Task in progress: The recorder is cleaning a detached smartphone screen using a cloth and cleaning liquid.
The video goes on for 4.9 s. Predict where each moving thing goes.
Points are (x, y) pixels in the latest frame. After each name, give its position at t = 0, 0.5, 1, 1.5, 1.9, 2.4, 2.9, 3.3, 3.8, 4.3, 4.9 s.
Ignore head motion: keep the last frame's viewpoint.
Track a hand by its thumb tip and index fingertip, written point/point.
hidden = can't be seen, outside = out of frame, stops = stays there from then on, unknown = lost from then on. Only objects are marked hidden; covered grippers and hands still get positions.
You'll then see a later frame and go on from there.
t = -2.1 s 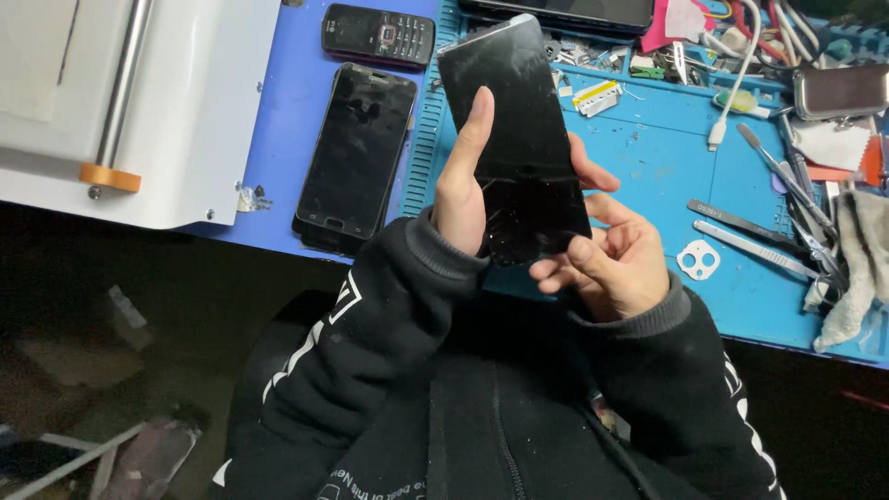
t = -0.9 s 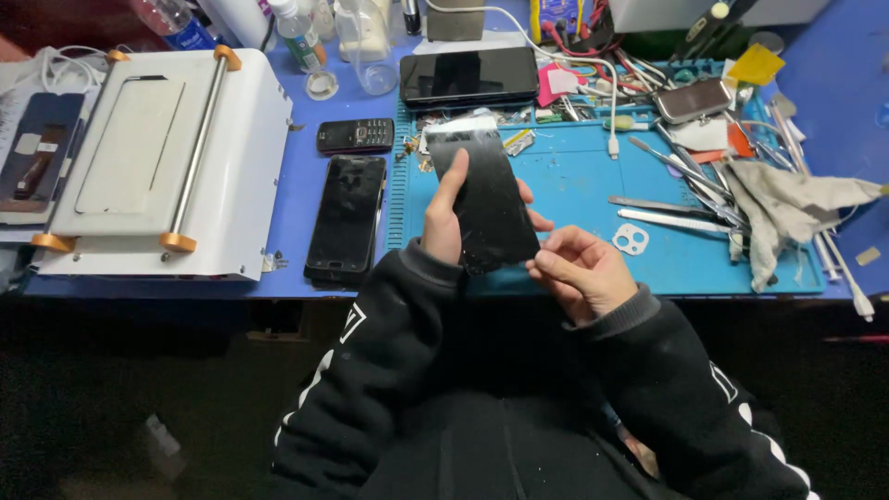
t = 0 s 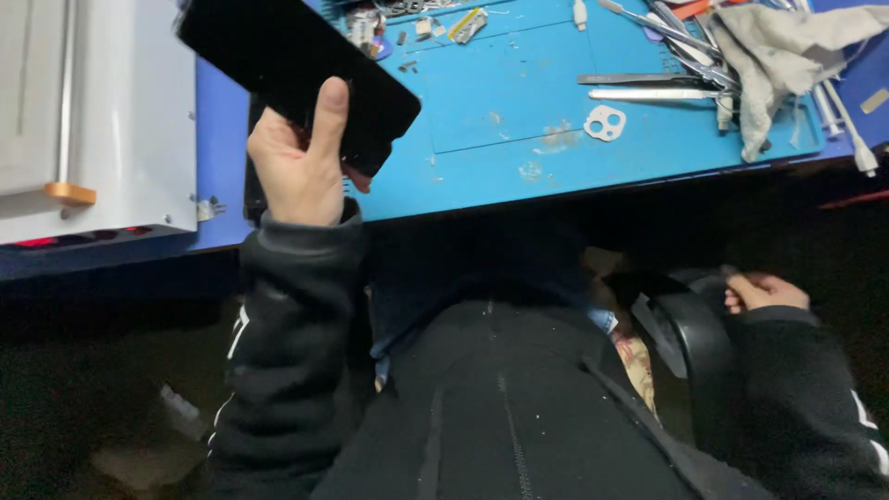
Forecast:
detached black smartphone screen: (294, 67) (331, 111) (286, 152) (276, 183) (286, 183) (385, 171) (498, 201) (553, 135) (495, 118) (546, 103) (526, 151)
left hand: (326, 87)/(339, 112) (384, 129)/(367, 113) (268, 142)/(334, 138) (218, 193)/(364, 205) (230, 191)/(380, 207) (364, 138)/(426, 162) (495, 236)/(447, 212) (317, 162)/(329, 190) (471, 140)/(480, 75) (322, 142)/(322, 115) (414, 142)/(428, 113)
right hand: (730, 279)/(733, 281) (745, 311)/(748, 313) (710, 288)/(723, 295) (430, 169)/(403, 159) (529, 169)/(525, 150) (743, 310)/(729, 323) (701, 235)/(704, 164) (636, 120)/(633, 91) (581, 118)/(561, 86) (640, 114)/(610, 99) (638, 123)/(614, 132)

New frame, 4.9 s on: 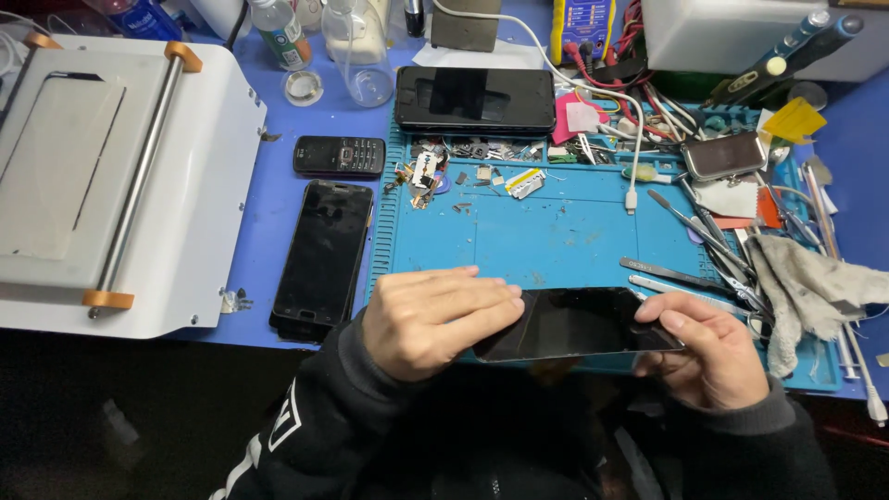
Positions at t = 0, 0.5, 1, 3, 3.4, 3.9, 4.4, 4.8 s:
detached black smartphone screen: (576, 324) (584, 295) (575, 340) (519, 306) stops
grey cleaning cloth: (810, 292) (810, 292) (810, 292) (824, 417) (487, 342) (408, 408) (366, 411) (370, 405)
clear spray bottle: (361, 58) (361, 58) (361, 58) (361, 58) (361, 58) (361, 58) (337, 33) (493, 413)
left hand: (491, 320)/(513, 302) (302, 310)/(319, 306) (479, 358)/(503, 338) (531, 380)/(529, 326) (400, 369)/(403, 352) (375, 420)/(351, 410) (312, 394)/(306, 393) (352, 399)/(323, 375)
right hand: (676, 314)/(651, 312) (684, 313)/(667, 310) (674, 330)/(658, 327) (730, 346)/(733, 335) (495, 347)/(484, 329) (380, 46)/outside outside (452, 419)/(477, 375)

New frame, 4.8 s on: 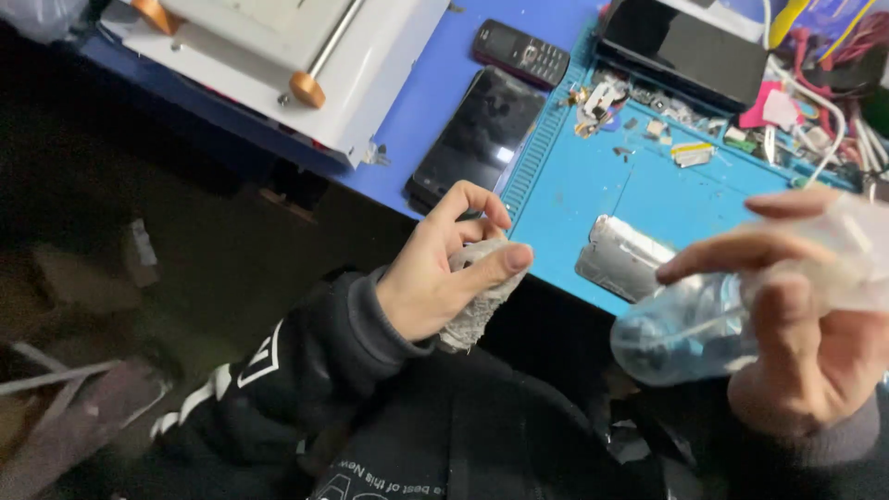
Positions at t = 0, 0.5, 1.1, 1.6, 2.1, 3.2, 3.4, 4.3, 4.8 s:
detached black smartphone screen: (639, 264) (639, 264) (639, 264) (639, 264) (639, 264) (639, 264) (672, 287) (601, 324) (693, 319)
grey cleaning cloth: (479, 292) (481, 263) (488, 275) (480, 277) (565, 264) (823, 398) (830, 402) (774, 351) (792, 313)
clear spray bottle: (736, 308) (584, 361) (665, 281) outside outside hidden hidden hidden hidden
left hand: (523, 264)/(492, 235) (488, 227)/(500, 210) (480, 253)/(496, 217) (475, 262)/(486, 241) (544, 244)/(554, 222) (706, 331)/(738, 226) (691, 337)/(721, 243) (710, 323)/(712, 303) (697, 314)/(716, 277)
right hand: (771, 278)/(699, 278) (610, 344)/(544, 276) (723, 259)/(636, 232) outside (613, 156)/(626, 83) (850, 419)/(850, 402) (828, 412)/(815, 417) (710, 369)/(761, 354) (730, 317)/(768, 305)

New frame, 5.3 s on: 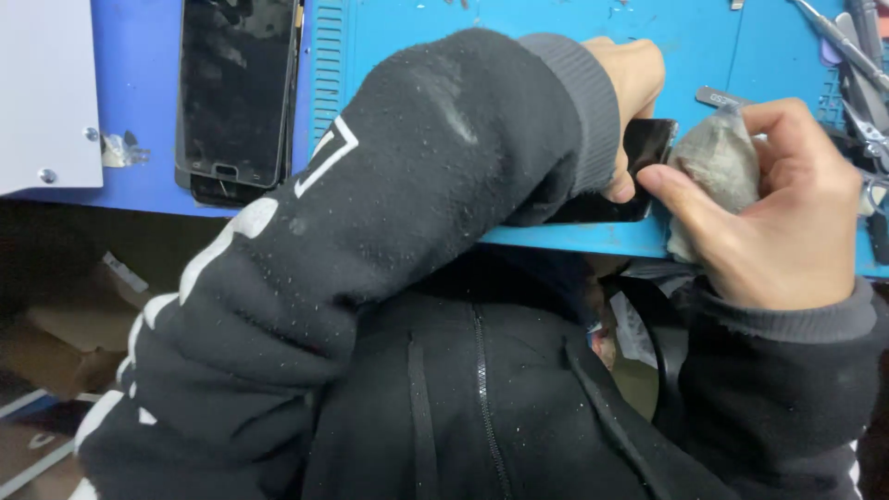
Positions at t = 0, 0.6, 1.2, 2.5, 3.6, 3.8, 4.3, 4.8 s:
detached black smartphone screen: (628, 169) (548, 158) stops
grey cleaning cloth: (713, 169) (759, 209) (687, 216) (646, 154) (641, 117) (648, 129) (726, 143) (669, 129)
left hand: (619, 197)/(620, 106) (613, 185)/(615, 73) (598, 206)/(601, 130) (578, 188)/(589, 172) (574, 180)/(566, 184) (577, 177)/(563, 188) (588, 177)/(605, 141) (592, 186)/(615, 140)
right hand: (646, 176)/(719, 143) (729, 190)/(768, 167) (695, 244)/(674, 216) (648, 188)/(625, 141) (641, 152)/(625, 104) (646, 160)/(635, 115) (693, 169)/(715, 141) (664, 167)/(640, 116)

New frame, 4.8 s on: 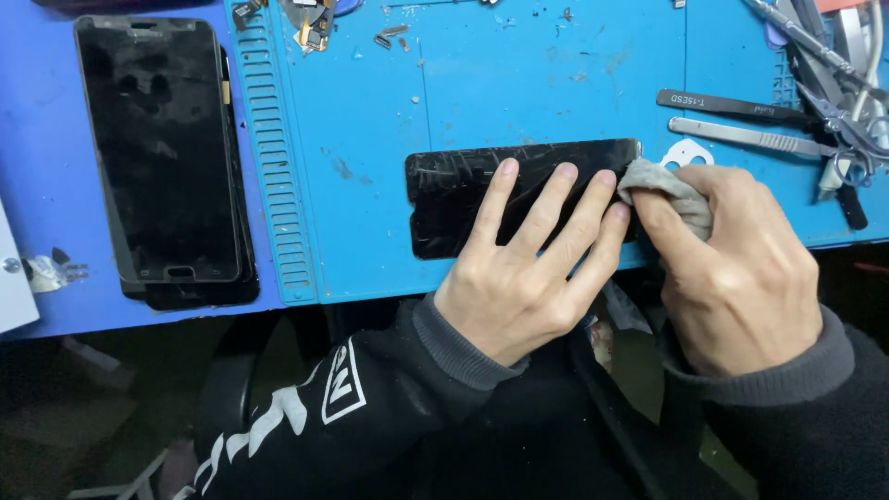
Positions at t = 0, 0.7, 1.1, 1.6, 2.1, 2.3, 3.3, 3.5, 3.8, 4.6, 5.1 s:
grey cleaning cloth: (667, 192) (656, 176) (650, 167) (651, 150) (645, 139) (652, 177) (650, 158) (659, 178) (653, 159) (651, 151) (650, 160)
right hand: (664, 226)/(636, 181) (653, 213)/(634, 164) (655, 223)/(642, 168) (654, 202)/(637, 148) (650, 190)/(631, 141) (655, 215)/(629, 162) (654, 205)/(630, 150) (669, 207)/(637, 157) (659, 201)/(635, 153) (654, 196)/(638, 142) (653, 203)/(636, 155)

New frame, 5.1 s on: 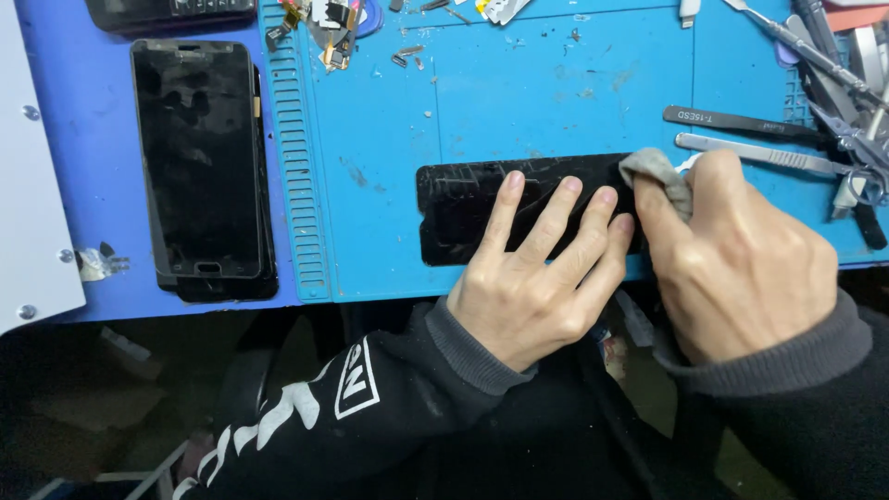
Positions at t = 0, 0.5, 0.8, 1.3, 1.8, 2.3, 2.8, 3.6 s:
grey cleaning cloth: (657, 176) (661, 176) (657, 160) (659, 159) (678, 179) (691, 150) (696, 142) (661, 153)
left hand: (604, 263)/(617, 221) (603, 262)/(619, 222) (601, 263)/(617, 221) (602, 261)/(618, 221) (623, 275)/(642, 223) (640, 260)/(660, 209) (637, 253)/(661, 201) (611, 248)/(628, 206)
right hand: (661, 218)/(643, 172) (662, 212)/(651, 169) (659, 213)/(646, 156) (662, 213)/(647, 159) (683, 235)/(669, 176) (698, 212)/(687, 154) (701, 202)/(689, 147) (666, 208)/(655, 145)

